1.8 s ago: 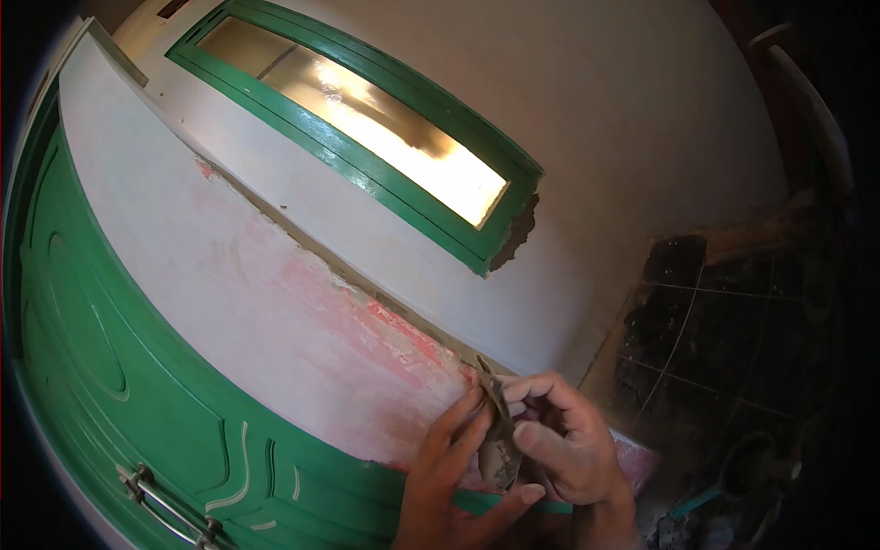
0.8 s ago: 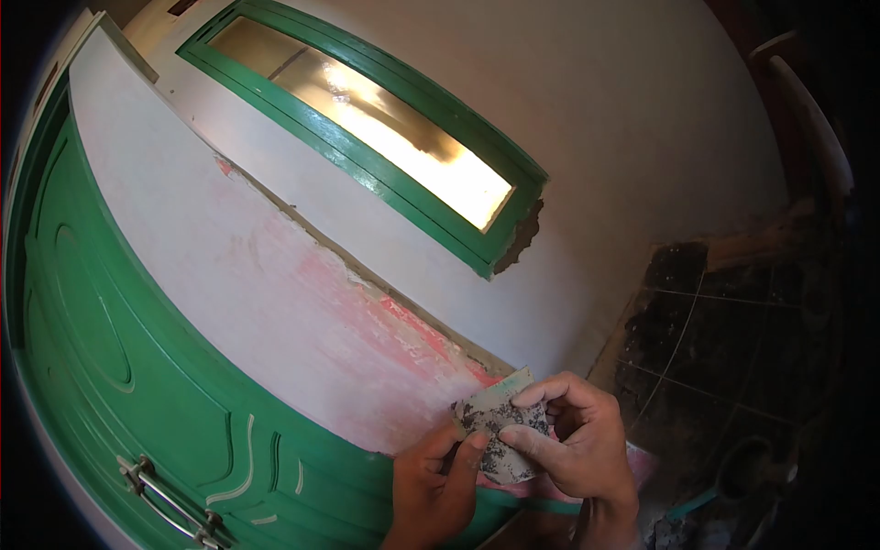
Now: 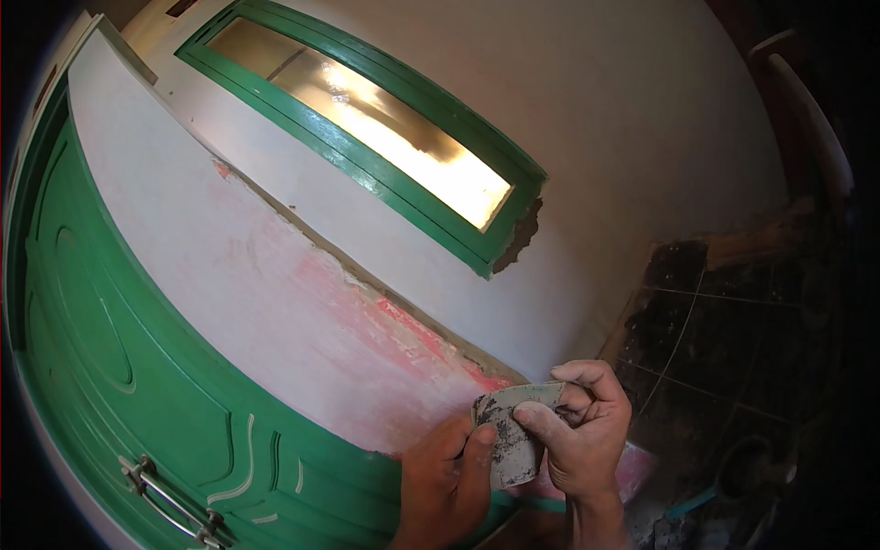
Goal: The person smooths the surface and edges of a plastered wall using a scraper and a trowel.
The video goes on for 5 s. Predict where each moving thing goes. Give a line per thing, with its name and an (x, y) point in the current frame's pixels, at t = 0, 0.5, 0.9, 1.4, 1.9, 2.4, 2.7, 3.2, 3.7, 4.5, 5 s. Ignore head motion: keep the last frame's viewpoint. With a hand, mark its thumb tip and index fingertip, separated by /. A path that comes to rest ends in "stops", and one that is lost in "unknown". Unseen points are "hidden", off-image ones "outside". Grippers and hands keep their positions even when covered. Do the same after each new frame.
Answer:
worn grey folded sandpaper sheet: (512, 429) (520, 413) (514, 403) (499, 412) (517, 403) (514, 405) (524, 414) (531, 411) (538, 370) (517, 379) (515, 380)
left hand: (482, 431)/(487, 428) (505, 422)/(503, 415) (495, 418)/(491, 404) (469, 411)/(465, 393) (492, 418)/(480, 392) (493, 415)/(492, 406) (495, 414)/(499, 425) (496, 412)/(492, 422) (503, 441)/(489, 407) (515, 462)/(507, 429) (514, 461)/(499, 431)
right hand: (522, 407)/(550, 368) (518, 394)/(522, 382) (523, 387)/(547, 372) (485, 463)/(488, 410) (505, 431)/(507, 392) (507, 420)/(512, 391) (511, 416)/(511, 411) (512, 421)/(515, 405) (518, 367)/(526, 361) (499, 379)/(501, 362) (493, 379)/(495, 360)

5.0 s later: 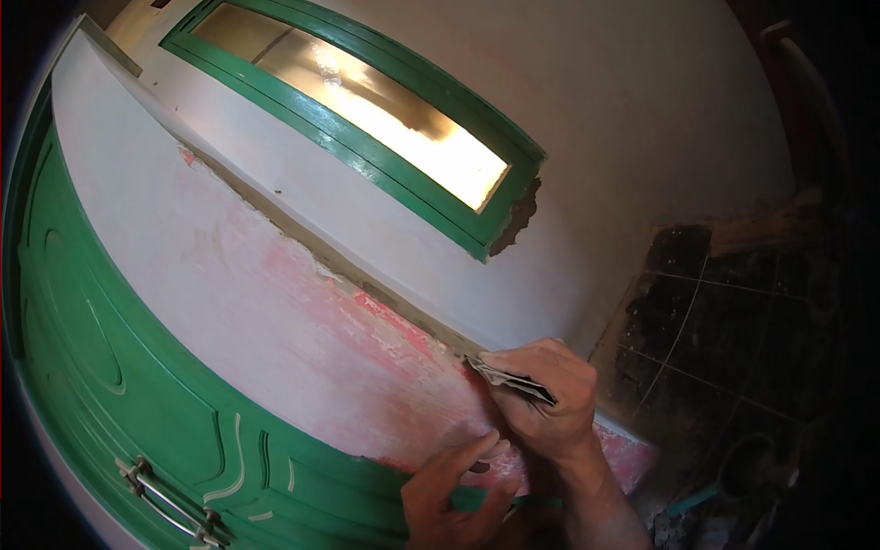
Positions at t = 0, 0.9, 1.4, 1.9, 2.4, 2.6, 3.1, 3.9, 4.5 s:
worn grey folded sandpaper sheet: (513, 382) (527, 379) (504, 377) (524, 390) (514, 390) (524, 395) (536, 390) (592, 381) (589, 380)
left hand: (511, 472)/(494, 440) (506, 470)/(493, 442) (515, 477)/(501, 448) (510, 473)/(499, 448) (515, 475)/(499, 445) (516, 475)/(503, 449) (464, 420)/(464, 396) (432, 361)/(442, 346) (429, 359)/(440, 344)
right hand: (488, 380)/(490, 361) (500, 379)/(504, 355) (485, 376)/(486, 354) (506, 387)/(505, 367) (497, 390)/(496, 366) (508, 393)/(505, 374) (521, 391)/(521, 368) (565, 379)/(573, 365) (567, 386)/(573, 380)

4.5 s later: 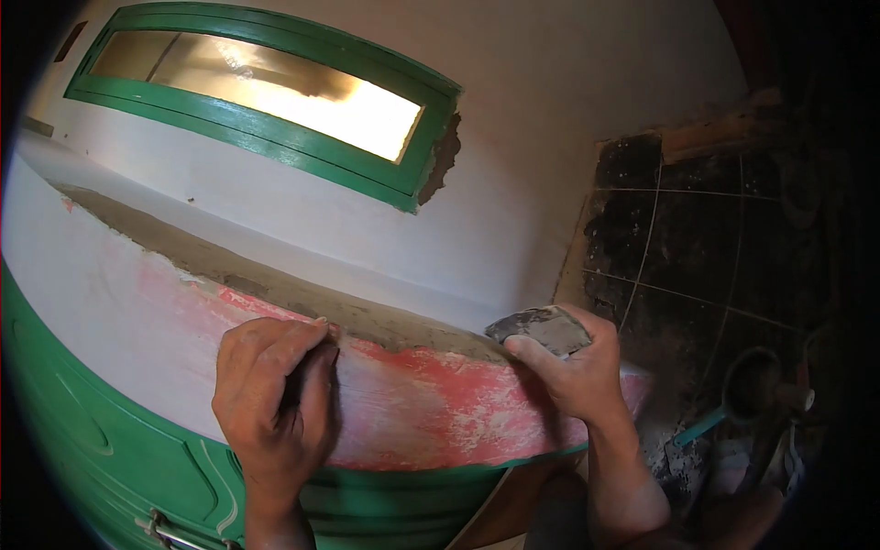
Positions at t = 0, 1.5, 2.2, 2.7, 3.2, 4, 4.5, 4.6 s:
worn grey folded sandpaper sheet: (539, 330) (530, 355) (549, 344) (541, 348) (522, 385) (514, 378) (512, 382) (511, 384)
right hand: (512, 341)/(520, 332) (515, 361)/(519, 351) (553, 332)/(542, 332) (525, 358)/(540, 320) (516, 382)/(513, 353) (516, 398)/(498, 356) (525, 394)/(508, 353) (525, 402)/(509, 359)

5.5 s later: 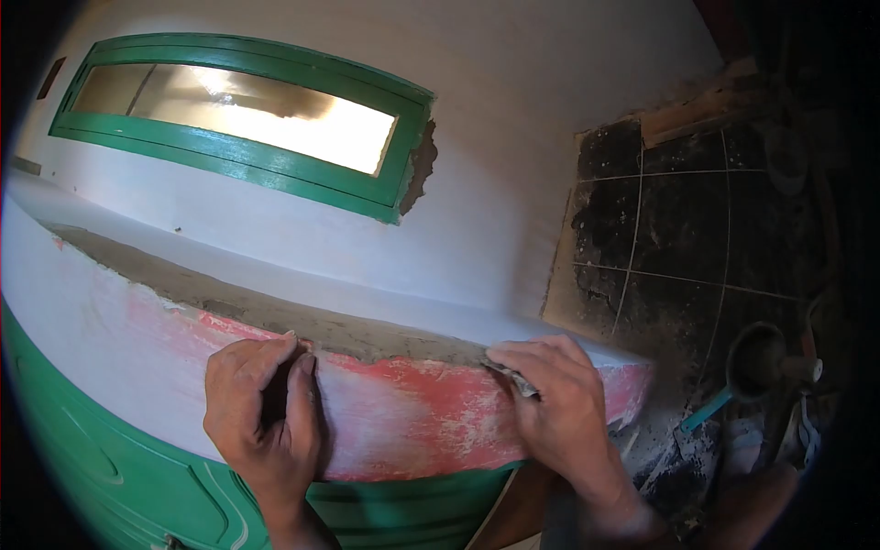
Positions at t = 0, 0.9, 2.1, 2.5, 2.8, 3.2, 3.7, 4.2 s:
worn grey folded sandpaper sheet: (512, 378) (512, 392) (518, 390) (512, 392) (513, 391) (521, 387) (514, 372) (546, 352)
right hand: (522, 390)/(500, 354) (518, 397)/(499, 366) (521, 395)/(498, 366) (512, 397)/(496, 373) (513, 394)/(496, 373) (520, 390)/(501, 368) (516, 381)/(496, 358) (533, 356)/(536, 325)

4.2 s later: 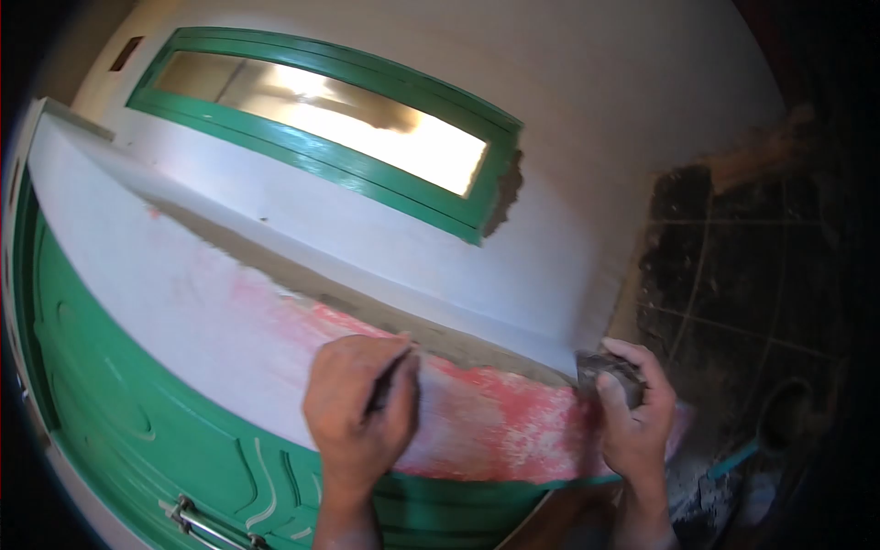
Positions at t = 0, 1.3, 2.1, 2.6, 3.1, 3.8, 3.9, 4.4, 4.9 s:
worn grey folded sandpaper sheet: (610, 377) (526, 437) (541, 424) (483, 343) (384, 320) (348, 321) (349, 323) (356, 330) (347, 322)
left hand: (403, 359)/(403, 346) (500, 441)/(484, 403) (483, 457)/(475, 431) (294, 474)/(265, 457) (287, 483)/(277, 433) (311, 471)/(296, 436) (309, 471)/(296, 434) (313, 471)/(297, 433) (317, 468)/(295, 435)
right hand: (599, 378)/(606, 352) (514, 435)/(519, 413) (555, 421)/(575, 410) (478, 342)/(480, 321) (407, 336)/(378, 302) (391, 339)/(339, 304) (395, 342)/(342, 310) stops

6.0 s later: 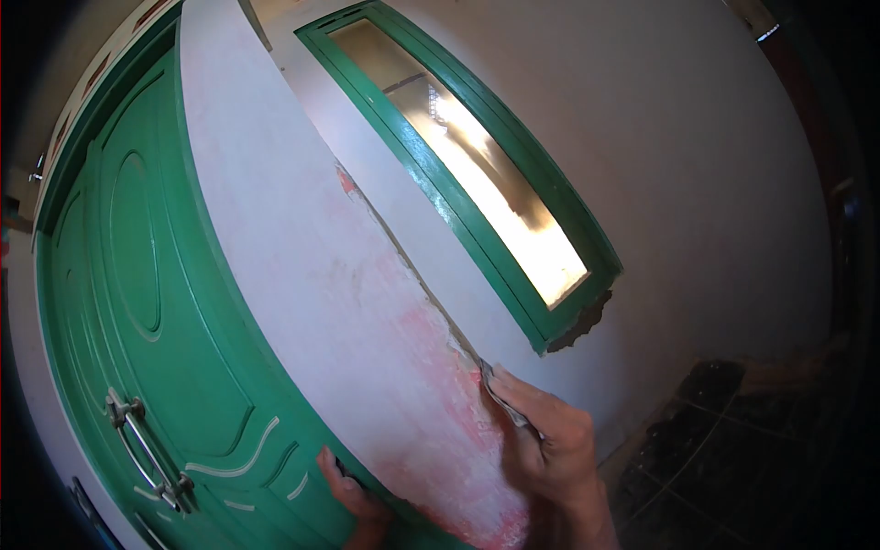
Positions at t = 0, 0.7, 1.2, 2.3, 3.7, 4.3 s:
worn grey folded sandpaper sheet: (502, 396) (485, 391) (479, 374) (501, 398) (494, 387) (523, 414)
right hand: (513, 414)/(496, 384) (500, 396)/(473, 365) (500, 394)/(477, 361) (516, 424)/(500, 382) (506, 411)/(499, 368) (531, 428)/(512, 393)

